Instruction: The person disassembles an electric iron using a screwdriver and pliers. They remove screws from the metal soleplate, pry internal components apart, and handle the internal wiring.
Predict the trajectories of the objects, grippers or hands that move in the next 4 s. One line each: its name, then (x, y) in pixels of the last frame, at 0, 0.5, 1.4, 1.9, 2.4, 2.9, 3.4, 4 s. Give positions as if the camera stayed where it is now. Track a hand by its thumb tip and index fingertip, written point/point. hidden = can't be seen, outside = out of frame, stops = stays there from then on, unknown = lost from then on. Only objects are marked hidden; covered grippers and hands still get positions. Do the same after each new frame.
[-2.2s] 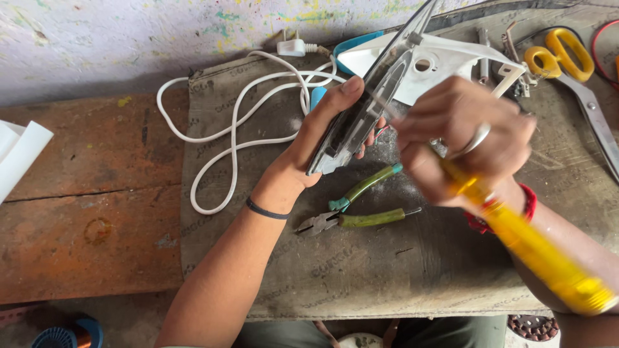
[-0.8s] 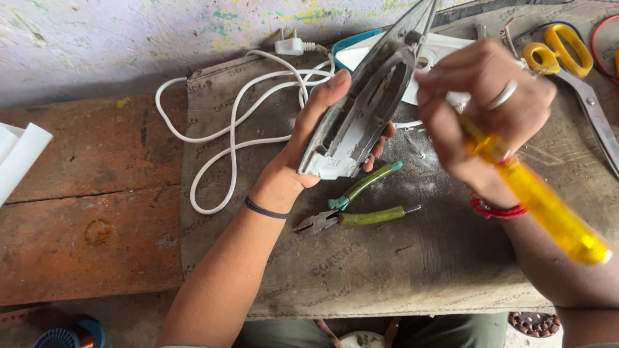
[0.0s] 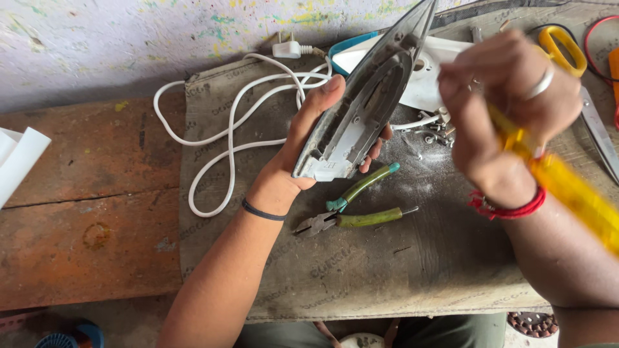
metal iron soleplate: (363, 104) (368, 103) (370, 102) (367, 101) (371, 97) (368, 92) (374, 90) (366, 96)
yellow-handled screwdriver: (524, 148) (509, 163) (511, 160) (499, 146) (529, 137) (538, 143) (518, 155) (517, 146)
left hand: (331, 80)/(389, 104) (344, 90)/(386, 110) (345, 93)/(384, 111) (343, 91)/(381, 107) (352, 103)/(385, 83) (359, 117)/(369, 61) (361, 109)/(373, 60) (347, 105)/(377, 70)
right hand: (457, 65)/(454, 66) (440, 90)/(440, 98) (456, 84)/(445, 87) (447, 80)/(439, 83) (454, 67)/(454, 73) (463, 71)/(461, 81) (456, 72)/(455, 78) (462, 59)/(460, 62)

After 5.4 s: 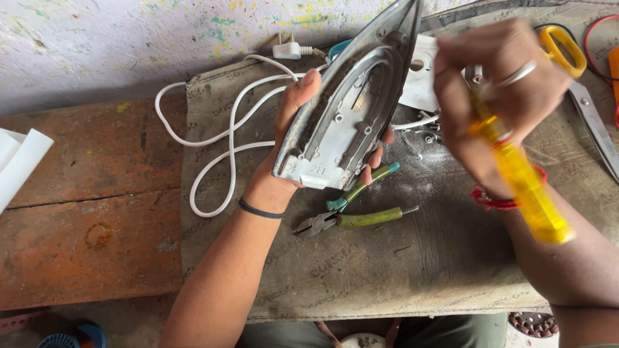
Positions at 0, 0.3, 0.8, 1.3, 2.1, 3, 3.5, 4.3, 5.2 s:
metal iron soleplate: (350, 109) (349, 110) (351, 105) (350, 95) (351, 95) (345, 90) stops
yellow-handled screwdriver: (492, 131) (493, 137) (494, 150) (435, 196) (465, 171) (432, 199) (435, 196) (453, 176) (439, 197)
left hand: (306, 69)/(383, 100) (307, 69)/(384, 100) (308, 71)/(383, 95) (325, 86)/(364, 104) (333, 87)/(365, 104) (324, 79)/(355, 94) (324, 82)/(358, 95) (327, 81)/(355, 96) (327, 76)/(352, 93)
right hand: (446, 68)/(441, 68) (448, 63)/(440, 61) (443, 72)/(440, 80) (378, 139)/(377, 133) (403, 112)/(395, 122) (370, 157)/(369, 158) (371, 153)/(370, 155) (376, 138)/(377, 141) (360, 166)/(368, 164)

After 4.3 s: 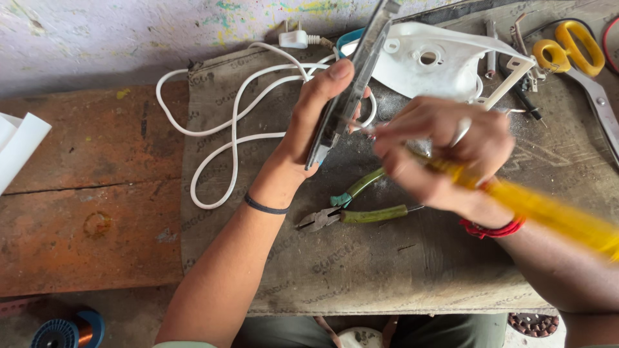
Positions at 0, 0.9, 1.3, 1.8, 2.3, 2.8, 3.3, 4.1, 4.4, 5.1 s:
yellow-handled screwdriver: (468, 178) (452, 200) (456, 202) (438, 202) (459, 200) (445, 205) (461, 184) (449, 185) (457, 177) (492, 170)
left hand: (337, 72)/(364, 89) (337, 67)/(361, 85) (337, 68)/(359, 87) (336, 61)/(362, 87) (344, 66)/(364, 88) (338, 62)/(360, 86) (335, 64)/(360, 90) (334, 69)/(362, 93) (337, 68)/(362, 90) (339, 83)/(377, 61)
right hand: (387, 135)/(388, 138) (369, 164)/(377, 162) (382, 153)/(387, 155) (380, 155)/(378, 163) (377, 161)/(383, 161) (382, 156)/(381, 159) (404, 126)/(413, 130) (386, 127)/(386, 129) (397, 123)/(397, 133) (420, 114)/(426, 128)

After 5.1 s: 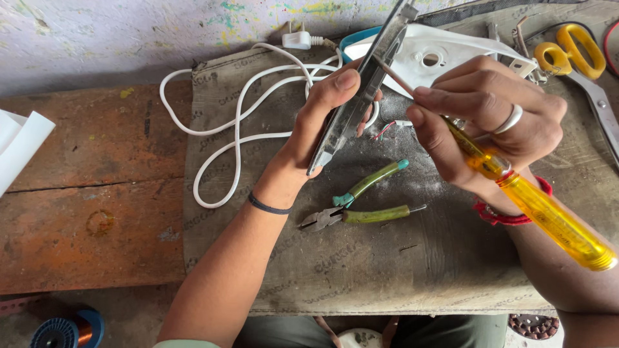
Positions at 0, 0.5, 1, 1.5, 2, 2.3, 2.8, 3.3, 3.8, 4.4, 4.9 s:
yellow-handled screwdriver: (494, 168) (484, 172) (504, 160) (516, 149) (518, 149) (530, 144) (523, 154) (526, 165) (541, 147) (553, 132) (503, 177)
left hand: (343, 82)/(380, 61) (347, 81)/(384, 63) (347, 86)/(387, 75) (346, 89)/(389, 68) (346, 91)/(387, 61) (348, 92)/(389, 64) (350, 95)/(386, 62) (353, 97)/(387, 61) (349, 99)/(386, 60) (352, 100)/(386, 59) (351, 93)/(387, 57)
right hand: (423, 112)/(429, 126) (414, 123)/(436, 140) (434, 98)/(444, 109) (447, 91)/(451, 97) (444, 85)/(452, 80) (446, 86)/(449, 86) (458, 78)/(460, 85) (452, 95)/(461, 107) (464, 80)/(472, 93) (476, 67)/(481, 85) (435, 122)/(447, 131)

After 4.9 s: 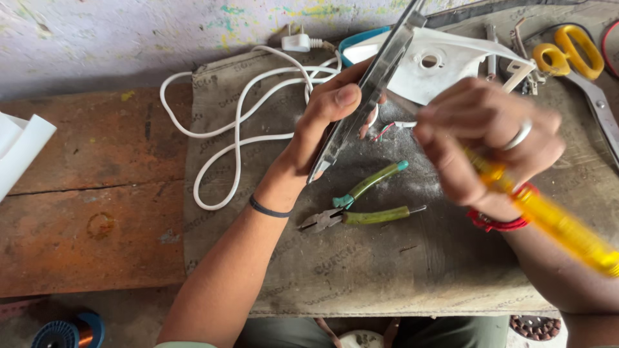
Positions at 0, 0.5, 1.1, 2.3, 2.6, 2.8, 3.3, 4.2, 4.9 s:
metal iron soleplate: (368, 91) (367, 93) (364, 94) (362, 94) (362, 93) (363, 94) (357, 92) (353, 89) (359, 90)
yellow-handled screwdriver: (500, 178) (492, 185) (485, 184) (471, 195) (469, 188) (489, 175) (452, 194) (455, 178) (464, 178)
left hand: (350, 95)/(386, 60) (349, 91)/(388, 65) (348, 90)/(385, 65) (346, 87)/(384, 60) (345, 87)/(386, 65) (345, 86)/(385, 73) (334, 81)/(374, 81) (346, 59)/(361, 79) (345, 67)/(367, 89)
right hand: (433, 123)/(445, 133) (430, 119)/(445, 144) (426, 120)/(432, 141) (410, 128)/(417, 132) (409, 122)/(414, 126) (422, 119)/(441, 139) (379, 155)/(385, 151) (389, 136)/(395, 143) (382, 153)/(386, 159)

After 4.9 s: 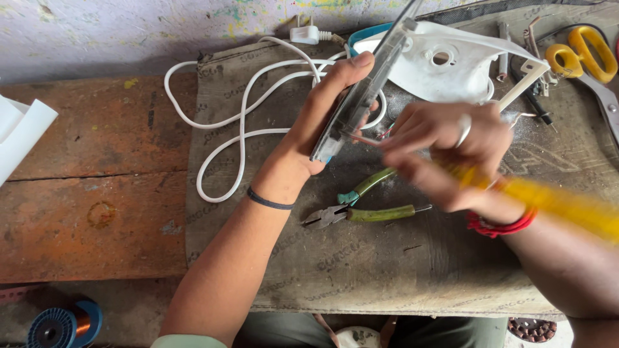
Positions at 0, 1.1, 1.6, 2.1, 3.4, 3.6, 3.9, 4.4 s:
metal iron soleplate: (368, 85) (354, 80) (372, 80) (361, 80) (367, 87) (365, 87) (367, 86) (372, 86)
yellow-handled screwdriver: (474, 178) (455, 197) (466, 204) (468, 180) (477, 181) (464, 199) (462, 202) (481, 193)
left hand: (355, 61)/(375, 85) (339, 45)/(372, 68) (361, 58)/(380, 85) (347, 63)/(376, 76) (357, 63)/(379, 84) (357, 59)/(375, 84) (359, 60)/(377, 85) (362, 69)/(377, 98)
right hand: (390, 151)/(394, 156) (376, 176)/(380, 179) (387, 164)/(393, 160) (383, 155)/(389, 157) (401, 136)/(410, 140) (389, 164)/(397, 161) (388, 163)/(398, 164) (396, 158)/(400, 164)

